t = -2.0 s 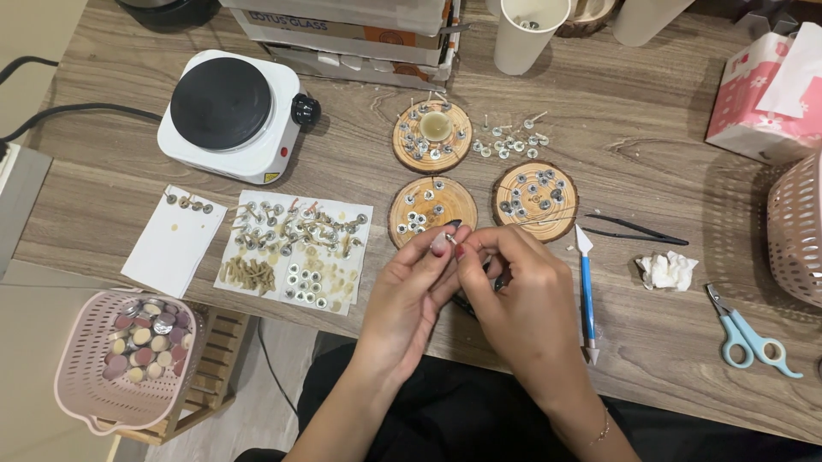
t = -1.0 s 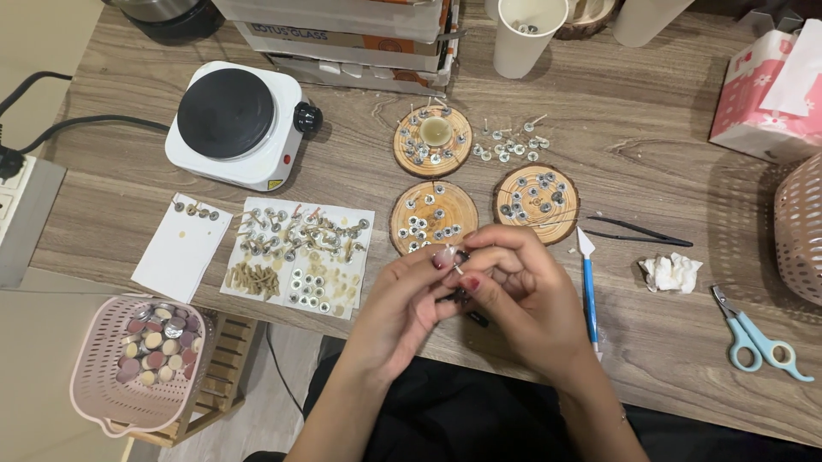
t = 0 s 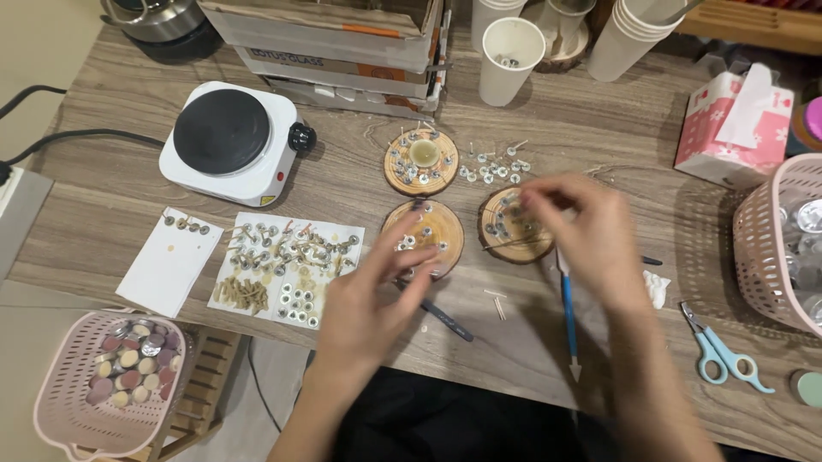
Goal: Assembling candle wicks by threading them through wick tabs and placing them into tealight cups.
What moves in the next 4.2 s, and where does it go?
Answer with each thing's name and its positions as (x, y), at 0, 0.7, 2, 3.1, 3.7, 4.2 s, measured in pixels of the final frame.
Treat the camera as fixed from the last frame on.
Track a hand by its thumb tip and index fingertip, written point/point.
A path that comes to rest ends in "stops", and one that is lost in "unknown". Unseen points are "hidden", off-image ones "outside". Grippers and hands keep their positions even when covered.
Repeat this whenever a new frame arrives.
small round metal wick tab: (527, 195) hidden (526, 176) stops
small round metal wick tab: hidden hidden hidden (435, 247) (452, 269) (429, 265)
left hand: (432, 275)/(416, 214) (248, 278)/(228, 251) (303, 329)/(246, 260) (427, 272)/(423, 235) (444, 279)/(447, 255) (419, 271)/(439, 259)
right hand: (529, 199)/(525, 191) (548, 178)/(559, 149) (288, 300)/(288, 290) (454, 251)/(460, 218) (469, 266)/(470, 236) (483, 305)/(490, 292)

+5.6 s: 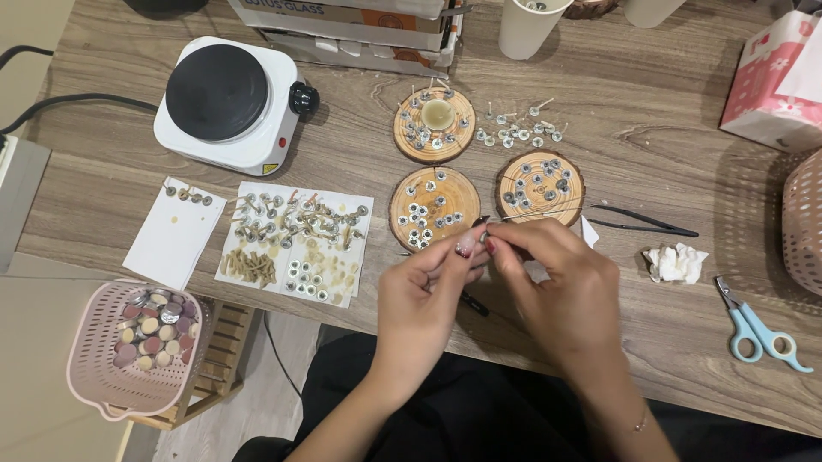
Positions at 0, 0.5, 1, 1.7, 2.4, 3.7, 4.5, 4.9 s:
small round metal wick tab: (478, 240) (480, 243) (490, 241) (455, 235) (437, 232) (423, 222) (442, 226) (457, 243)
short white candle wick: (485, 237) (490, 247) hidden hidden (512, 258) stops
black pointed tweezers: (471, 302) (471, 302) (471, 302) (471, 302) (471, 302) (468, 260) (465, 269) (464, 287)
left hand: (466, 245)/(482, 226) (473, 250)/(490, 240) (483, 254)/(492, 232) (432, 239)/(459, 234) (421, 240)/(441, 227) (397, 230)/(419, 208) (444, 247)/(434, 203) (459, 259)/(459, 228)
right hand: (493, 243)/(494, 224) (498, 250)/(496, 237) (503, 239)/(507, 226) (476, 276)/(477, 272) (635, 220)/(633, 216) (460, 267)/(472, 256) (473, 270)/(462, 280) (470, 281)/(464, 272)

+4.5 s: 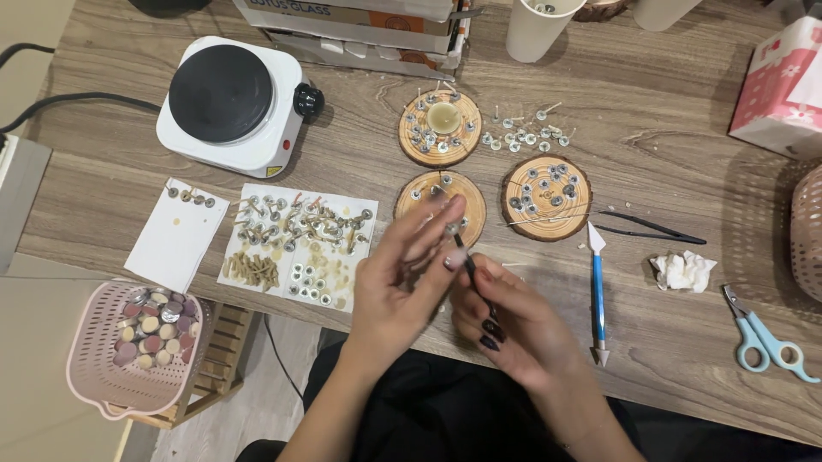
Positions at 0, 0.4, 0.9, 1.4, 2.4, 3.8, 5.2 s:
small round metal wick tab: (452, 230) (464, 250) (502, 265) (502, 296) (463, 261) (457, 230) (480, 262)
short white candle wick: (515, 264) (515, 264) (515, 264) (515, 264) (520, 262) (537, 231) (492, 254)
black pointed tweezers: (474, 273) (472, 290) (479, 282) (484, 309) (497, 305) stops
left hand: (454, 251)/(443, 205) (469, 264)/(469, 232) (455, 279)/(466, 241) (434, 287)/(469, 284) (435, 263)/(444, 237) (443, 236)/(461, 216) (481, 269)/(487, 231)
right hand: (481, 274)/(470, 284) (478, 285)/(472, 275) (486, 295)/(483, 289) (495, 319)/(485, 319) (526, 266)/(530, 255) (542, 237)/(557, 210) (498, 261)/(519, 235)

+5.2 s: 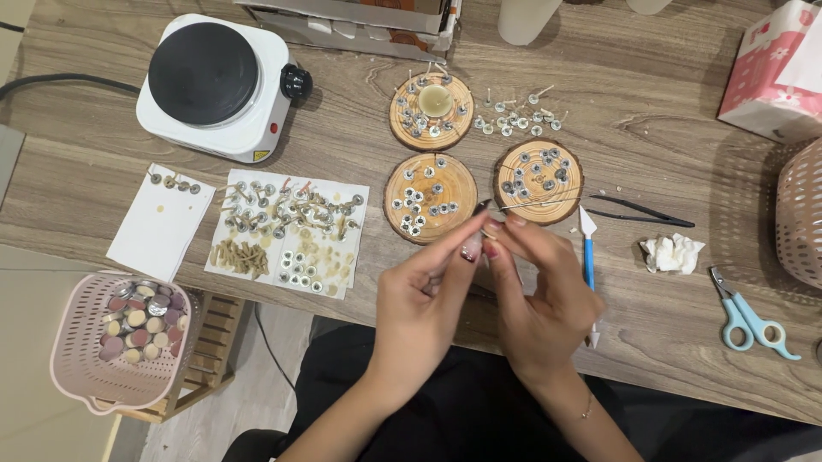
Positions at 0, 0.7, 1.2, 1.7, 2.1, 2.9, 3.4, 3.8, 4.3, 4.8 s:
small round metal wick tab: (482, 232) (505, 226) (504, 268) (583, 141) (584, 128) (568, 143) stops
short white candle wick: (488, 235) (508, 231) hidden hidden hidden (570, 138) stops
left hand: (475, 254)/(481, 215) (511, 285)/(500, 224) (485, 282)/(502, 265) (381, 241)/(355, 180) (315, 235)/(284, 196) (287, 272)/(261, 220) (294, 302)/(254, 233) (303, 295)/(260, 227) (302, 294)/(263, 227) (359, 269)/(346, 233)
right hand: (493, 246)/(514, 219) (505, 248)/(518, 216) (514, 268)/(499, 265) (606, 142)/(604, 130) (604, 128)/(616, 94) (372, 298)/(373, 277) (304, 285)/(299, 267) (311, 280)/(303, 267) (304, 267)/(303, 249) (386, 242)/(374, 224)

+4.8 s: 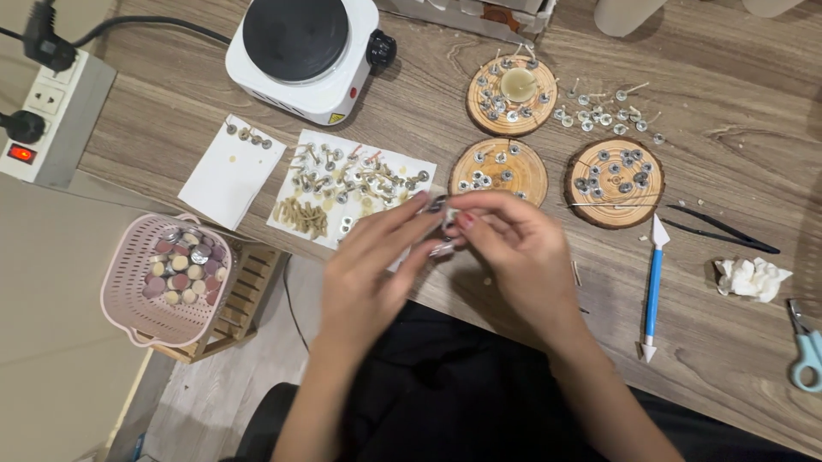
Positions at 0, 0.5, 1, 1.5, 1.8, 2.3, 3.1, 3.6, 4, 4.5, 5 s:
black pointed tweezers: (547, 291) (547, 291) (520, 283) (541, 259) (519, 253) (521, 260) (568, 271) (570, 271) (565, 262) (507, 258) (500, 233)
small round metal wick tab: (451, 218) (552, 245) (470, 189) (492, 201) (493, 210) (505, 211) (537, 232) (532, 230) (525, 244) (416, 183) (425, 187)
left hand: (437, 247)/(433, 209) (541, 254)/(547, 228) (453, 194)/(475, 184) (473, 206)/(488, 199) (475, 209)/(499, 200) (486, 216)/(510, 207) (533, 256)/(534, 217) (539, 258)/(530, 198) (494, 233)/(532, 232) (416, 190)/(422, 166) (416, 196)/(420, 177)
right hand: (465, 224)/(454, 204) (594, 253)/(582, 214) (528, 300)/(543, 279) (542, 260)/(552, 241) (533, 268)/(525, 251) (538, 265)/(520, 260) (563, 267)/(571, 254) (560, 267)/(569, 254) (575, 274)/(578, 257) (499, 272)/(506, 254) (509, 259)/(514, 224)

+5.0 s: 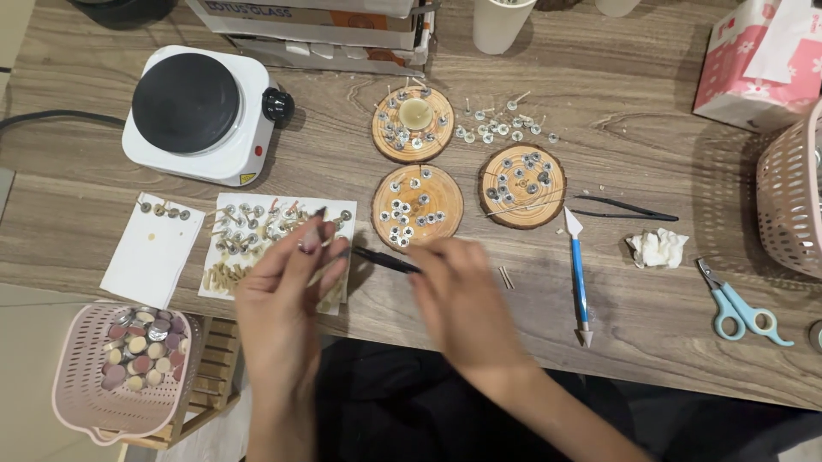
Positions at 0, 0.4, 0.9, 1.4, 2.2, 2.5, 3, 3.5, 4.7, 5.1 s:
black pointed tweezers: (390, 262) (359, 260) stops
small round metal wick tab: (321, 231) (399, 251) (424, 265) (430, 260) (445, 220) (427, 208) (430, 218) (441, 220) (444, 248) (562, 137)
short white candle wick: (506, 277) (501, 273) (496, 269) (490, 264) (479, 222) (461, 214) (438, 224) (440, 227) (441, 251) hidden
left hand: (312, 242)/(318, 223) (385, 262)/(400, 245) (413, 274)/(429, 259) (421, 266)/(434, 251) (435, 229)/(440, 210) (415, 219)/(434, 203) (410, 225)/(441, 213) (426, 232)/(445, 216) (437, 255)/(434, 237) (412, 263)/(365, 200)
right hand: (413, 282)/(410, 249) (499, 301)/(501, 289) (490, 285)/(484, 271) (490, 272)/(488, 256) (499, 226)/(490, 215) (481, 223)/(474, 207) (458, 240)/(457, 223) (454, 240)/(456, 223) (452, 255)/(451, 237) (566, 125)/(567, 122)

